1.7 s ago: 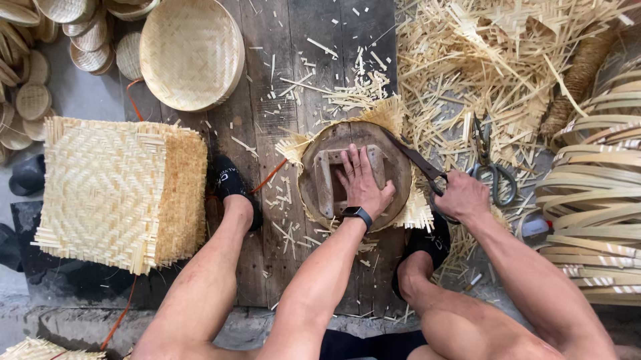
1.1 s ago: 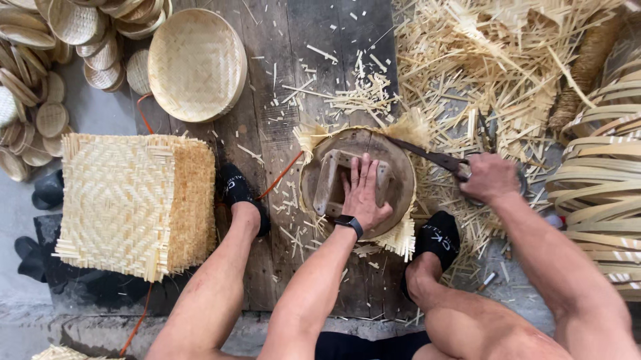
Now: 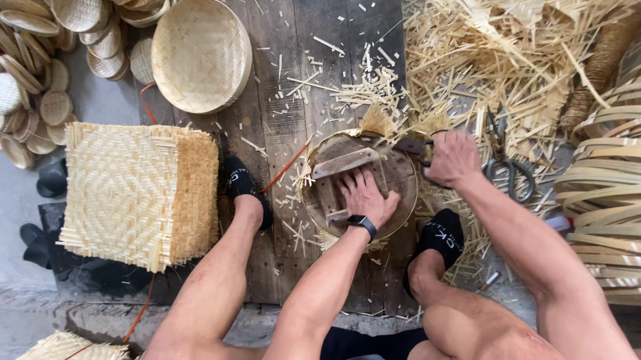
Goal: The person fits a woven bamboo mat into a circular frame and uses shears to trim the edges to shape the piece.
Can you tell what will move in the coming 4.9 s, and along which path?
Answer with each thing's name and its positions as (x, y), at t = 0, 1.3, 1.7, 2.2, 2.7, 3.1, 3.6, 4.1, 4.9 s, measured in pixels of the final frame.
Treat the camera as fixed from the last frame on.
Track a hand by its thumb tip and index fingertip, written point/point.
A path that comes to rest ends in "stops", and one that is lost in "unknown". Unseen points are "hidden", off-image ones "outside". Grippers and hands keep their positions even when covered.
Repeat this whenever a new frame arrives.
large black shears: (413, 146) (431, 154) (444, 156) (444, 152) (446, 159) (432, 157) (441, 155) (419, 153) (523, 67)
left hand: (394, 194)/(362, 167) (397, 192)/(355, 159) (391, 212)/(371, 165) (371, 226)/(381, 179) (397, 205)/(361, 173) (391, 213)/(374, 176) (373, 235)/(377, 193) (366, 237)/(377, 196) (368, 200)/(365, 197)
right hand: (432, 160)/(445, 152) (442, 174)/(465, 165) (457, 172)/(472, 172) (458, 173)/(475, 165) (463, 169)/(478, 173) (442, 170)/(459, 170) (457, 164)/(469, 158) (435, 170)/(450, 161) (510, 95)/(528, 107)

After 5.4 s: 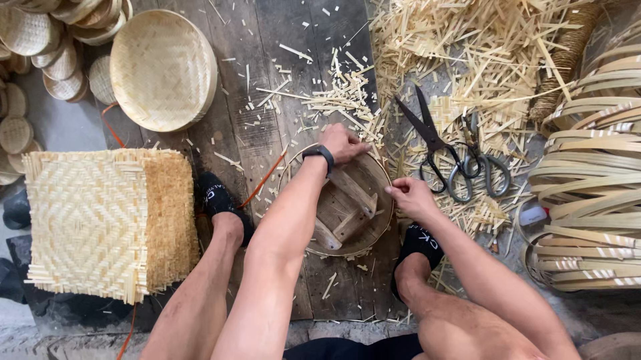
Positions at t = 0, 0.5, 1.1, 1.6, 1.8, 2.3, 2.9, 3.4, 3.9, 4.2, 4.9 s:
round wooden stool mold: (340, 202) (340, 202) (335, 198) (349, 176) (345, 172) (339, 181) (406, 189) (416, 209) (340, 174) (354, 167) hidden
round woven bamboo tray: (339, 202) (336, 196) (337, 197) (348, 176) (344, 172) (342, 178) (319, 151) (285, 34) outside stops
square woven bamboo mat: (86, 224) (86, 224) (86, 224) (86, 224) (86, 224) (86, 224) (86, 224) (86, 224) (80, 232) (63, 240) (354, 172)
left hand: (367, 147)/(358, 146) (323, 126)/(324, 126) (285, 186)/(282, 193) (319, 213)/(315, 216) (335, 223)/(332, 225) (301, 204)/(300, 203) (284, 181)/(290, 173) (281, 108)/(290, 95) (166, 240)/(107, 227) (110, 255)/(121, 261) (349, 249)/(342, 226)
right hand: (389, 191)/(394, 188) (389, 197)/(394, 201) (393, 207)/(395, 205) (408, 188)/(408, 185) (402, 187)/(404, 188) (354, 198)/(367, 172) (457, 189)/(437, 172) (474, 207)/(449, 193) (388, 180)/(370, 158) (390, 202)/(386, 198) (419, 174)/(424, 173)

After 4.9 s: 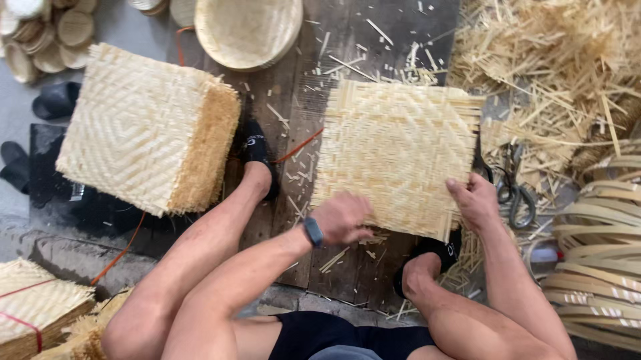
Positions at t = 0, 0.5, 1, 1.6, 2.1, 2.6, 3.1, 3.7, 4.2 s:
square woven bamboo mat: (398, 158) (388, 161) (421, 163) (386, 153) (375, 149) (375, 147) (377, 150) (383, 155) (387, 149)
thin bamboo hoop: hidden hidden hidden hidden hidden outside outside outside (500, 178)
left hand: (370, 229)/(368, 206) (327, 163)/(319, 161) (395, 211)/(395, 211) (330, 161)/(317, 162) (330, 149)/(308, 138) (329, 148)/(306, 138) (332, 150)/(311, 139) (335, 154)/(314, 142) (375, 45)/(419, 62)
right hand: (448, 182)/(451, 183) (427, 180)/(456, 156) (394, 193)/(395, 175) (406, 187)/(421, 155) outside outside outside outside outside/(640, 240)

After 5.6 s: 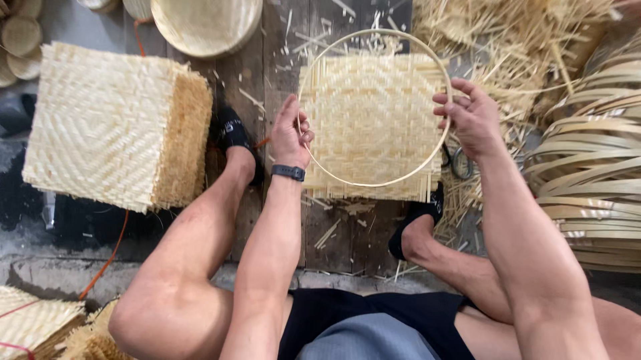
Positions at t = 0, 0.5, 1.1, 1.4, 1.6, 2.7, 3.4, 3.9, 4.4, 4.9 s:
square woven bamboo mat: (373, 126) (373, 126) (373, 126) (373, 126) (373, 126) (367, 143) (368, 150) (364, 152) (368, 119) (358, 132)
thin bamboo hoop: (375, 108) (367, 132) (370, 131) (369, 137) (368, 139) (369, 147) (370, 151) (366, 153) (368, 123) (357, 134)
left hand: (293, 105)/(294, 99) (307, 135)/(301, 133) (310, 129)/(304, 132) (309, 132)/(307, 136) (311, 133)/(307, 137) (366, 75)/(360, 86) (343, 65)/(339, 68) (312, 103)/(315, 127) (298, 100)/(293, 107) (285, 124)/(302, 118)
right hand: (447, 103)/(451, 83) (426, 129)/(433, 120) (428, 131)/(435, 126) (428, 135)/(430, 131) (425, 136)/(432, 131) (383, 67)/(382, 67) (358, 64)/(366, 73) (326, 85)/(348, 92) (485, 108)/(498, 112) (444, 121)/(418, 128)

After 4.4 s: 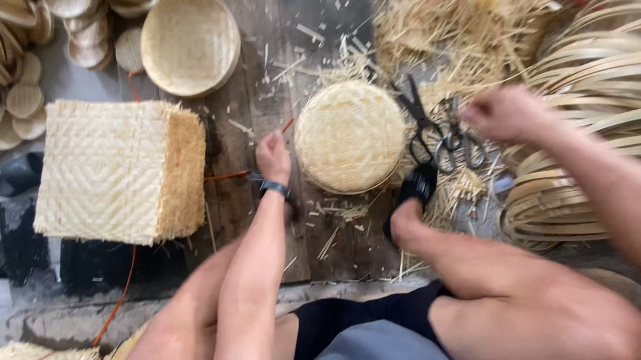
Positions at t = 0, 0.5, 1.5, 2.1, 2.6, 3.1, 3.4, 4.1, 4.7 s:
large black shears: (420, 118) (420, 118) (420, 118) (418, 130) (431, 149) (398, 143) (393, 130) (411, 138) (402, 136)
round wooden stool mold: hidden hidden (344, 152) (331, 161) (325, 151) (337, 166) stops
square woven bamboo mat: (350, 136) (340, 151) (344, 153) (332, 163) (327, 156) (338, 168) (342, 169) (340, 169) (337, 169)
thin bamboo hoop: (350, 139) (340, 153) (344, 153) (331, 162) (326, 154) (338, 167) stops
grey-handled shears: (457, 138) (457, 138) (482, 154) (484, 144) stops
left hand: (277, 130)/(275, 136) (268, 156)/(284, 147) (357, 122)/(306, 135) (372, 161)/(335, 145) (371, 165)/(344, 126) (377, 164)/(347, 135) (378, 167)/(348, 136) (371, 194)/(368, 153) (378, 172)/(338, 154)
right hand: (454, 115)/(468, 115) (421, 129)/(398, 138) (472, 180)/(487, 182) (423, 165)/(439, 139) (423, 164)/(440, 175) (408, 166)/(428, 158) (406, 150)/(420, 133) (425, 155)/(437, 157) (409, 158)/(433, 148)

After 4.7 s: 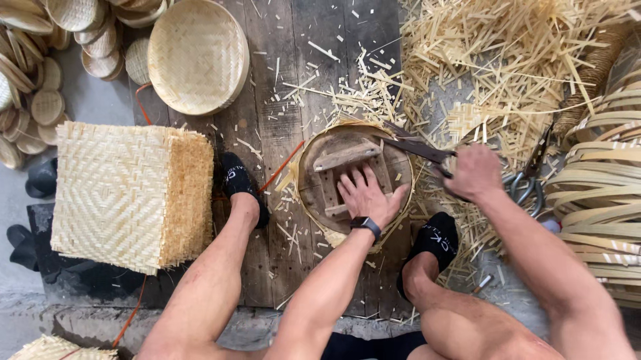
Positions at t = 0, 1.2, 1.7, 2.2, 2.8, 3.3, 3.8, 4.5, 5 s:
large black shears: (431, 154) (431, 149) (428, 145) (411, 147) (419, 148) (421, 148) (426, 148) (429, 153) (423, 150)
left hand: (400, 190)/(358, 165) (375, 228)/(372, 181) (366, 228)/(369, 184) (391, 188)/(349, 157) (379, 210)/(362, 162) (357, 222)/(372, 178) (358, 223)/(369, 184) (382, 221)/(372, 180) (365, 232)/(376, 188)
right hand: (438, 174)/(467, 166) (448, 164)/(460, 161) (444, 155)/(461, 161) (427, 167)/(445, 152) (433, 156)/(448, 161) (437, 169)/(457, 165) (443, 156)/(456, 159) (437, 166)/(460, 160) (431, 165)/(457, 159)

